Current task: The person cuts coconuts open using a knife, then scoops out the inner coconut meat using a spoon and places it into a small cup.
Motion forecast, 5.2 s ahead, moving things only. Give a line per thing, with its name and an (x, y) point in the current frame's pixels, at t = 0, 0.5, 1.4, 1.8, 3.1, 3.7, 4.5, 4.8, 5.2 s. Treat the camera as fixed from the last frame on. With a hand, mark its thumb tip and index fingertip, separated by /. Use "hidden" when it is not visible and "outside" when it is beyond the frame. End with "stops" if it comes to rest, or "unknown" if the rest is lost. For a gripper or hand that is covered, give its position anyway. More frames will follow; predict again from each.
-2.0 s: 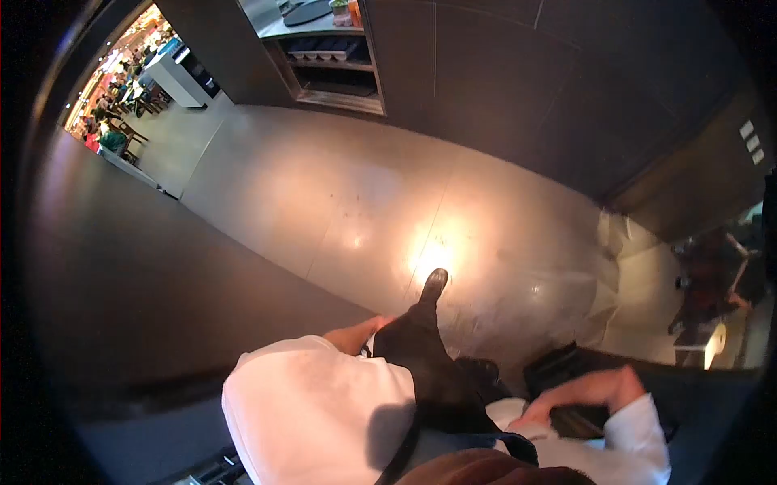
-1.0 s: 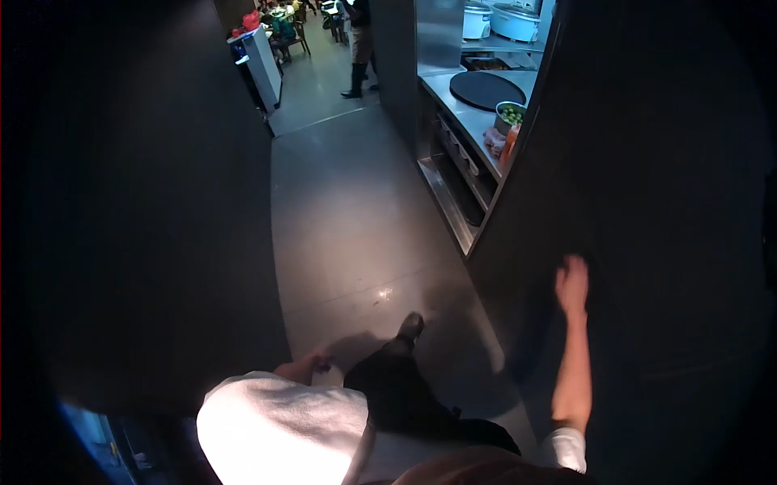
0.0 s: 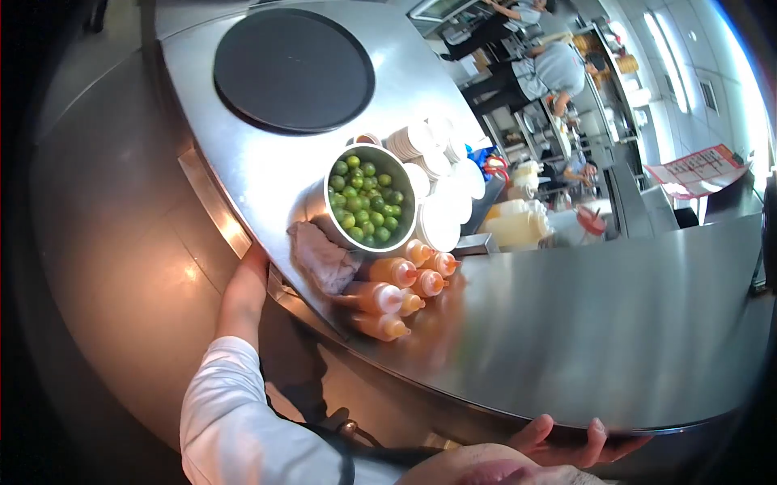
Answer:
left hand: (288, 222)/(286, 219) (287, 226)/(284, 224) outside outside unknown
right hand: (552, 423)/(611, 423) (538, 404)/(590, 401) outside outside unknown

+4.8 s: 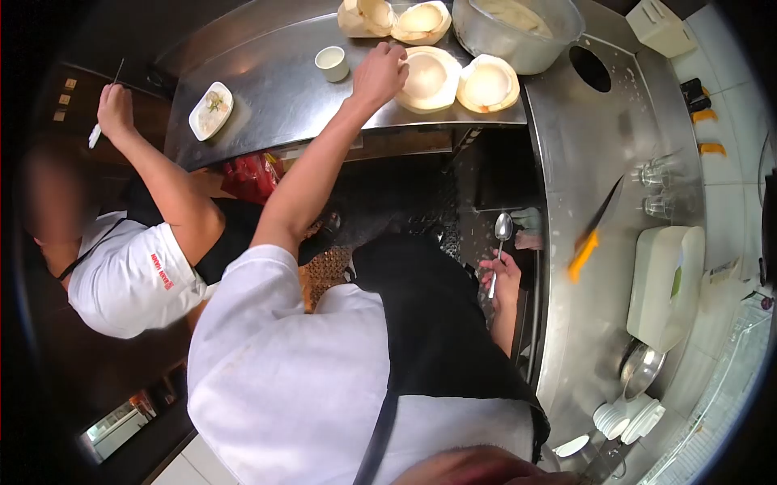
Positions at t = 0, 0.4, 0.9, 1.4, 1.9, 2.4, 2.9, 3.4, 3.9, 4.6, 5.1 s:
metal spoon: (499, 250) (502, 249) (502, 242) (502, 211) (507, 168) (478, 87) (471, 67) (452, 16) (424, 3) (475, 45) (446, 51)
small white cup: (333, 63) (333, 63) (333, 63) (333, 63) (333, 63) (333, 63) (360, 47) (363, 21) (365, 23) (343, 63) (339, 58)
left hand: (406, 70)/(399, 58) (404, 64)/(403, 63) (453, 60)/(458, 54) (574, 313)/(600, 295) (424, 119)/(420, 106) (348, 72)/(309, 60) (344, 33)/(350, 39) (333, 15)/(372, 13) (360, 12)/(333, 14) (359, 65)/(324, 48) (329, 24)/(303, 23)
right hand: (495, 260)/(493, 252) (497, 260)/(496, 252) (499, 251)/(496, 245) (503, 224)/(497, 217) (508, 182)/(502, 175) (480, 101)/(473, 95) (472, 78)/(464, 74) (448, 30)/(445, 32) (407, 17)/(408, 22) (469, 51)/(463, 47) (449, 61)/(446, 51)

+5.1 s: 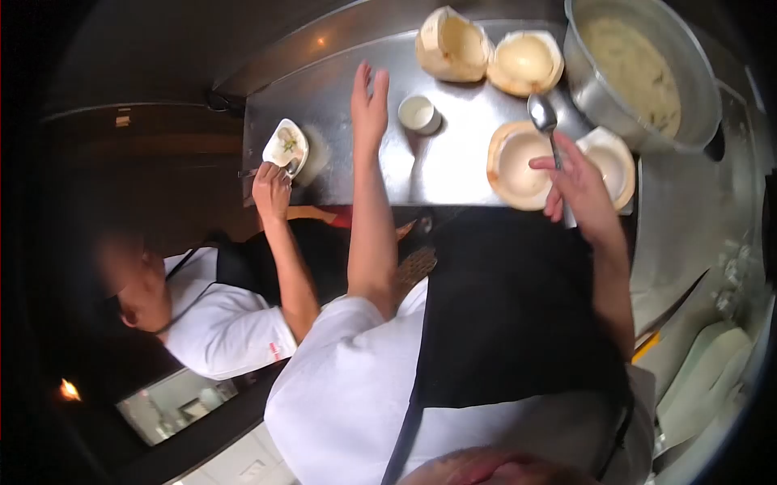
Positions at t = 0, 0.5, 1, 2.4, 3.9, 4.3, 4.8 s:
metal spoon: (554, 145) (527, 107) (478, 43) (461, 65) (479, 36) (465, 34) (469, 45)
left hand: (397, 79)/(364, 65) (451, 34)/(434, 21) (450, 49)/(429, 22) (433, 42)/(427, 24) (431, 27)/(431, 18) (436, 20)/(437, 14) (431, 26)/(434, 17)
right hand: (556, 171)/(554, 139) (540, 130)/(536, 116) (503, 62)/(493, 48) (474, 84)/(470, 72) (500, 51)/(495, 46) (484, 45)/(487, 44) (496, 60)/(493, 52)

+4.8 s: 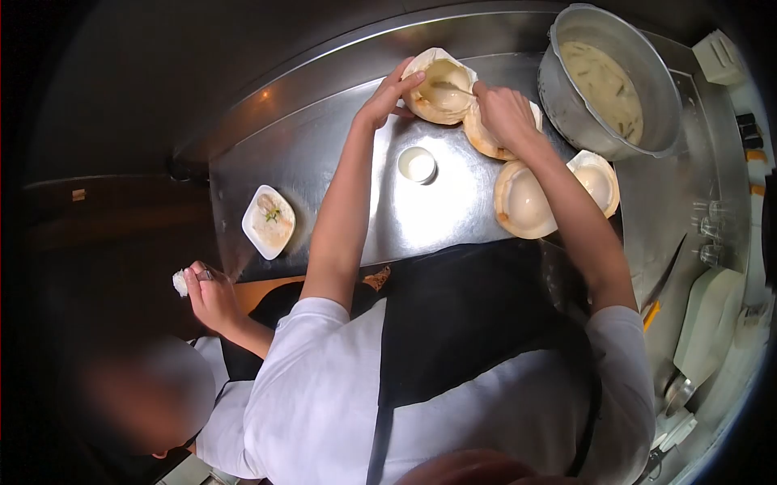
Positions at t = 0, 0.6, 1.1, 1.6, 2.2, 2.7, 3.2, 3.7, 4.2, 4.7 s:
metal spoon: (461, 91) (463, 101) (465, 96) (449, 103) (458, 108) (462, 105) (447, 111) (471, 98) (468, 99) (475, 98)
left hand: (426, 74)/(417, 63) (428, 85)/(408, 66) (428, 88)/(410, 64) (425, 91)/(404, 69) (426, 93)/(406, 68) (430, 94)/(408, 70) (430, 79)/(411, 65) (399, 81)/(385, 74) (405, 161)/(388, 137) (435, 177)/(408, 144)
right hand: (489, 103)/(484, 96) (490, 118)/(484, 108) (486, 114)/(482, 106) (469, 119)/(468, 116) (468, 126)/(467, 121) (473, 130)/(474, 123) (461, 127)/(452, 116) (488, 110)/(478, 100) (484, 107)/(473, 101) (495, 107)/(484, 101)

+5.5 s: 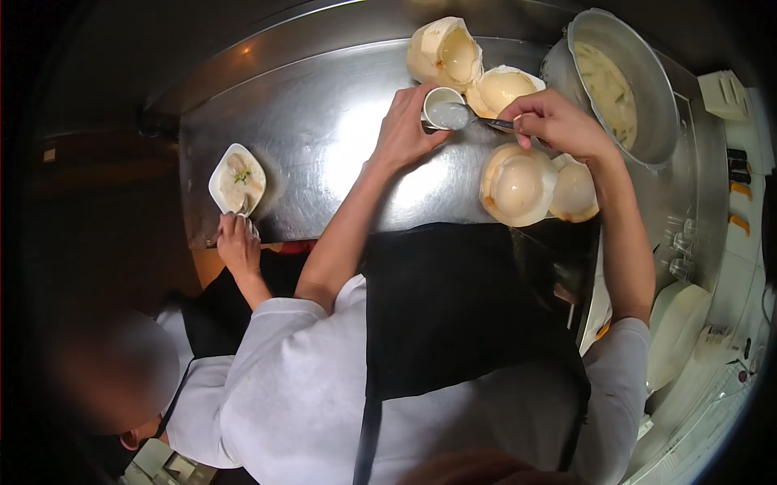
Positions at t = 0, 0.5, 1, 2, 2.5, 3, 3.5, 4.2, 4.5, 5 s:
metal spoon: (483, 121) (485, 109) (484, 68) (477, 79) (466, 138) (457, 82) (472, 74) (461, 80) (516, 84) (527, 98)
small white cup: (443, 109) (438, 114) (430, 124) stops
left hand: (448, 131)/(436, 88) (449, 133)/(430, 93) (430, 119)/(403, 78) (428, 56)/(411, 42) (431, 56)/(413, 38) (423, 70)/(411, 43) (420, 72)/(408, 44) (419, 71)/(408, 46) (433, 56)/(415, 34) (488, 139)/(481, 126)
right hand: (521, 126)/(507, 125) (515, 116)/(506, 107) (505, 81)/(499, 70) (491, 103)/(484, 91) (490, 154)/(485, 143) (479, 83)/(474, 78) (494, 85)/(485, 83) (487, 92)/(477, 90) (535, 106)/(527, 99) (544, 115)/(541, 104)

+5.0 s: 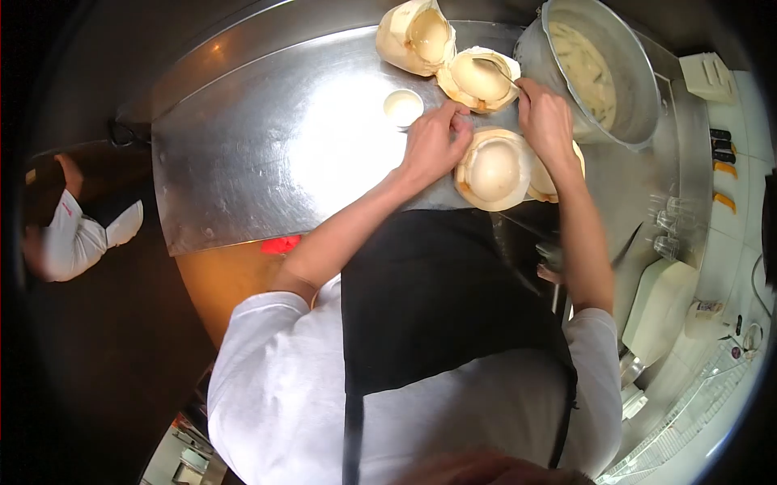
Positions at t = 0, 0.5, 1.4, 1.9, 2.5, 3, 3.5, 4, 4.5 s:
metal spoon: (506, 78) (502, 89) (492, 86) (493, 91) (487, 88) (488, 85) (493, 89) (480, 84) (505, 73)
left hand: (465, 123)/(457, 108) (462, 96)/(470, 107) (468, 93)/(474, 96) (470, 91)/(474, 95) (471, 91)/(474, 97) (473, 95)/(469, 90) stops
right hand: (525, 95)/(521, 84) (527, 112)/(523, 106) (508, 100)/(503, 98) (509, 107)/(507, 103) (508, 102)/(503, 98) (511, 103)/(505, 91) (510, 112)/(505, 102) (504, 108)/(500, 98) (526, 96)/(525, 87)

